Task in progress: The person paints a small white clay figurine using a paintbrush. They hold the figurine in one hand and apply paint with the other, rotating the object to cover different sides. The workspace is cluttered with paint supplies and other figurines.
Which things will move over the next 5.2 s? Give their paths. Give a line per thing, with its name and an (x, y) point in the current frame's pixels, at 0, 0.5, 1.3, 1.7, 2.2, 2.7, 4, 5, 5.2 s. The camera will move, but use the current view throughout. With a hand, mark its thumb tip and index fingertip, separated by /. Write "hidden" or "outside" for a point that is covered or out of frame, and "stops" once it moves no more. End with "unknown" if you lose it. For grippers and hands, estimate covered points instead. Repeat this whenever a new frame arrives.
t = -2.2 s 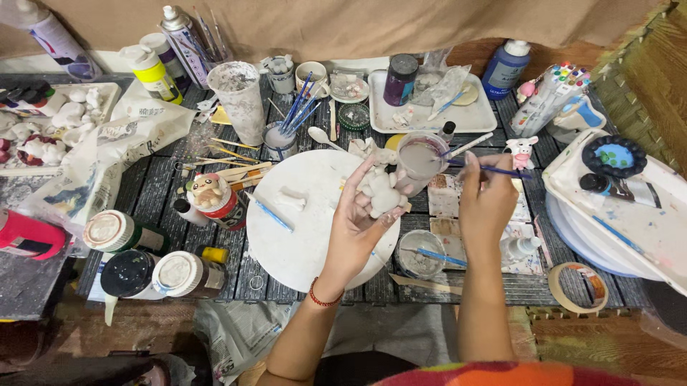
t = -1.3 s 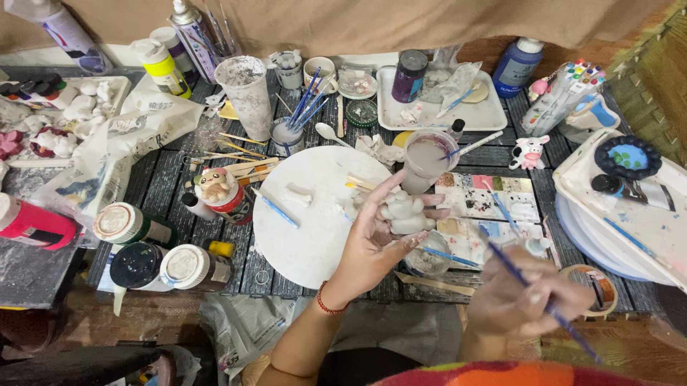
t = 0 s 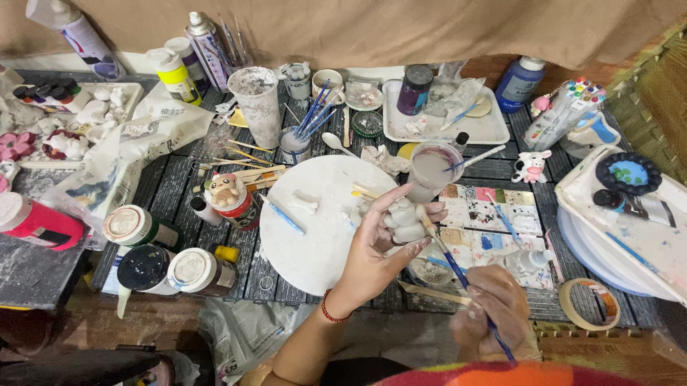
long dark blue paintbrush: (469, 287) (467, 286) (470, 293) (469, 286) (471, 288) (475, 294) (526, 296) (483, 298) (502, 301)
left hand: (423, 245)/(411, 185) (420, 242)/(407, 185) (422, 239)/(411, 184) (424, 241)/(411, 184) (423, 242)/(412, 186) (424, 241)/(411, 185) (431, 259)/(415, 179) (388, 223)/(405, 177) (388, 224)/(408, 178)
right hand: (475, 303)/(473, 293) (457, 301)/(462, 289) (465, 308)/(477, 293) (471, 302)/(469, 281) (472, 304)/(475, 289) (491, 309)/(477, 296) (514, 284)/(526, 287) (472, 293)/(470, 285) (491, 288)/(475, 283)

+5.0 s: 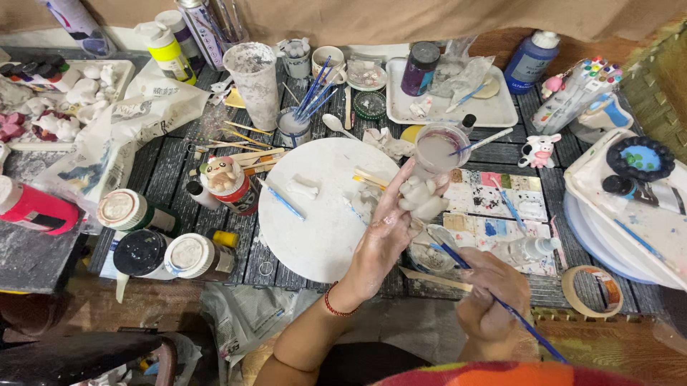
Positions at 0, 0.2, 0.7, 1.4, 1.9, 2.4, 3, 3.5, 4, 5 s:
small white clay figurine: (422, 199) (422, 202) (419, 198) (411, 192) (412, 194) (403, 184) (399, 188) (402, 190) (404, 192) (398, 186)
long dark blue paintbrush: (489, 287) (509, 291) (501, 289) (444, 292) (502, 278) (444, 276) (506, 267) (528, 239) (500, 252) (484, 273)
left hand: (393, 212)/(411, 162) (393, 213)/(413, 164) (391, 208)/(409, 161) (383, 211)/(396, 154) (380, 209)/(397, 154) (370, 200)/(385, 147) (365, 200)/(382, 149) (370, 199)/(387, 149) (368, 200)/(388, 152) (389, 195)/(383, 149)
right hand: (478, 282)/(476, 274) (499, 278)/(481, 273) (481, 275)/(475, 259) (433, 280)/(436, 274) (489, 263)/(487, 250) (437, 263)/(431, 255) (493, 262)/(496, 247) (499, 227)/(502, 220) (467, 229)/(471, 227) (459, 255)/(453, 254)

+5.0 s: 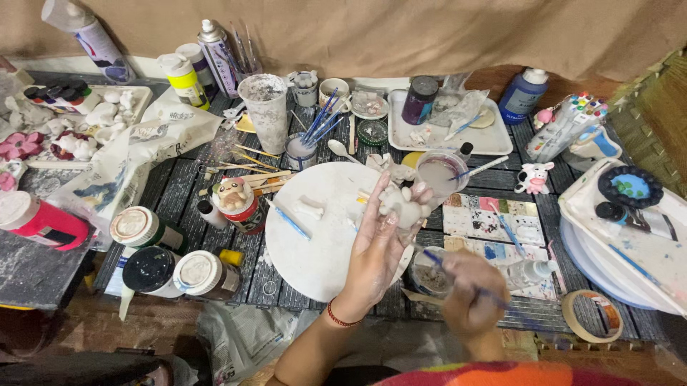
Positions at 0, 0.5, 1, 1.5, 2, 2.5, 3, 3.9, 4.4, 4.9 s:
small white clay figurine: (403, 207) (407, 210) (406, 210) (409, 213) (422, 219) (428, 218) (427, 219) (423, 220) (425, 223) (460, 249)
long dark blue paintbrush: (485, 294) (496, 260) (474, 291) (512, 278) (541, 262) (538, 282) (538, 293) (545, 294) (550, 316) (494, 264)
left hand: (394, 215)/(388, 173) (403, 218)/(393, 174) (403, 221)/(390, 177) (405, 224)/(389, 176) (428, 236)/(416, 186) (432, 238)/(420, 185) (431, 238)/(422, 188) (432, 238)/(420, 185) (433, 243)/(412, 189) (432, 253)/(463, 229)
right hand: (460, 276)/(455, 275) (503, 260)/(501, 255) (469, 291)/(461, 277) (496, 267)/(489, 260) (513, 241)/(508, 231) (499, 254)/(491, 249) (507, 274)/(490, 261) (509, 266)/(501, 257) (528, 301)/(515, 280) (450, 264)/(482, 261)

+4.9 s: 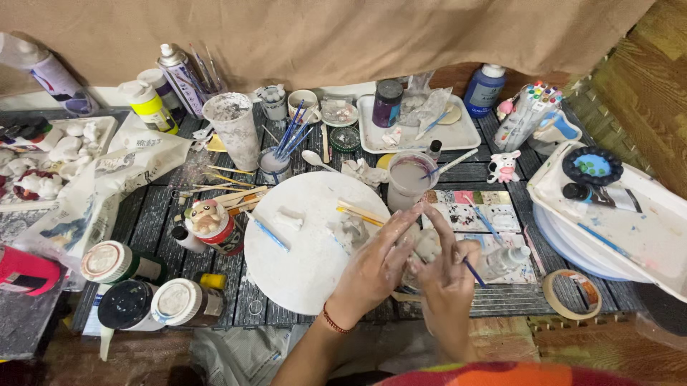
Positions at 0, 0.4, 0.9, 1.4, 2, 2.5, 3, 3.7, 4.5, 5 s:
small white clay figurine: (427, 244) (427, 229) (407, 239) (380, 238) (372, 237) (368, 236) (369, 237) (364, 233) (373, 235) (377, 232)
long dark blue paintbrush: (459, 255) (467, 252) (433, 282) (508, 293) (470, 288) (460, 309) (487, 303) (470, 311) (471, 309) (446, 290)
left hand: (404, 252)/(426, 225) (413, 249)/(393, 208) (374, 224)/(413, 199) (362, 225)/(371, 186) (371, 234)/(366, 188) (363, 227)/(362, 187) (358, 222)/(364, 187) (379, 236)/(370, 195) (347, 225)/(379, 196) (360, 226)/(387, 204)
right hand: (418, 261)/(449, 254) (436, 244)/(441, 227) (401, 253)/(429, 261) (539, 316)/(507, 280) (442, 253)/(434, 255) (448, 294)/(432, 282) (485, 292)/(472, 281) (462, 299)/(440, 285) (462, 301)/(451, 286) (414, 271)/(414, 262)

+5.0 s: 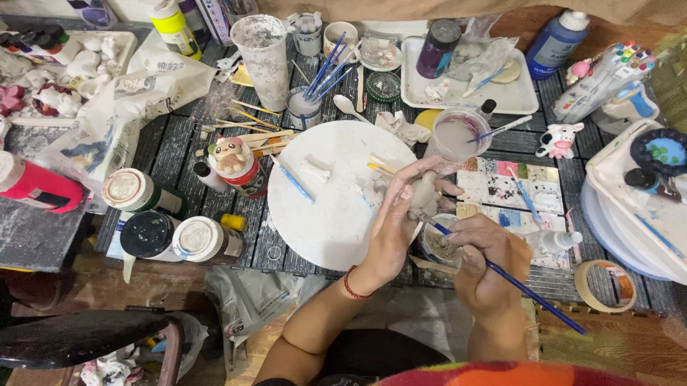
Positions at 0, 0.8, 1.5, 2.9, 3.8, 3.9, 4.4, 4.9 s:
small white clay figurine: (423, 196) (408, 191) (419, 194) (423, 200) (436, 210) (438, 213) (442, 225) (444, 222)
long dark blue paintbrush: (498, 270) (475, 291) (514, 287) (493, 294) (564, 286) (536, 253) (492, 233) (493, 230)
left hand: (405, 187)/(438, 164) (380, 179)/(411, 151) (402, 189)/(428, 157) (396, 183)/(438, 159) (426, 194)/(452, 157) (428, 195)/(459, 157) (437, 206)/(461, 168) (429, 202)/(446, 159)
right hand: (466, 246)/(460, 233) (462, 276)/(454, 262) (509, 273)/(493, 256) (478, 267)/(466, 255) (553, 268)/(542, 251) (507, 265)/(515, 247) (427, 248)/(472, 238) (437, 245)/(469, 240)

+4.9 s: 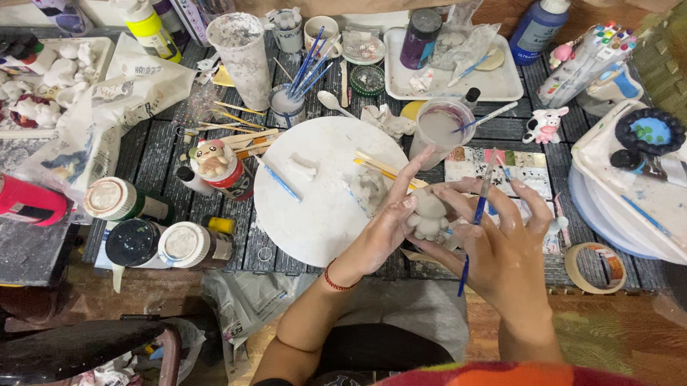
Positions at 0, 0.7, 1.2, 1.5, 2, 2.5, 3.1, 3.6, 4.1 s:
small white clay figurine: (428, 214) (439, 215) (438, 218) (439, 216) (439, 217) (450, 217) (451, 211) (453, 203) (452, 213)
long dark blue paintbrush: (477, 221) (489, 225) (486, 231) (482, 231) (484, 232) (506, 222) (510, 220) (527, 215) (512, 216)
left hand: (412, 195)/(428, 151) (438, 224)/(456, 193) (446, 234)/(461, 210) (449, 233)/(464, 210) (450, 233)/(465, 215) (446, 239)/(464, 225) (452, 240)/(468, 219) (446, 229)/(458, 200) (440, 235)/(455, 200)
right hand: (423, 238)/(453, 232) (431, 241)/(474, 237) (432, 249)/(471, 246) (434, 249)/(467, 239) (439, 246)/(472, 244) (447, 234)/(488, 239) (447, 237)/(490, 239) (440, 242)/(501, 231) (470, 220)/(498, 215)

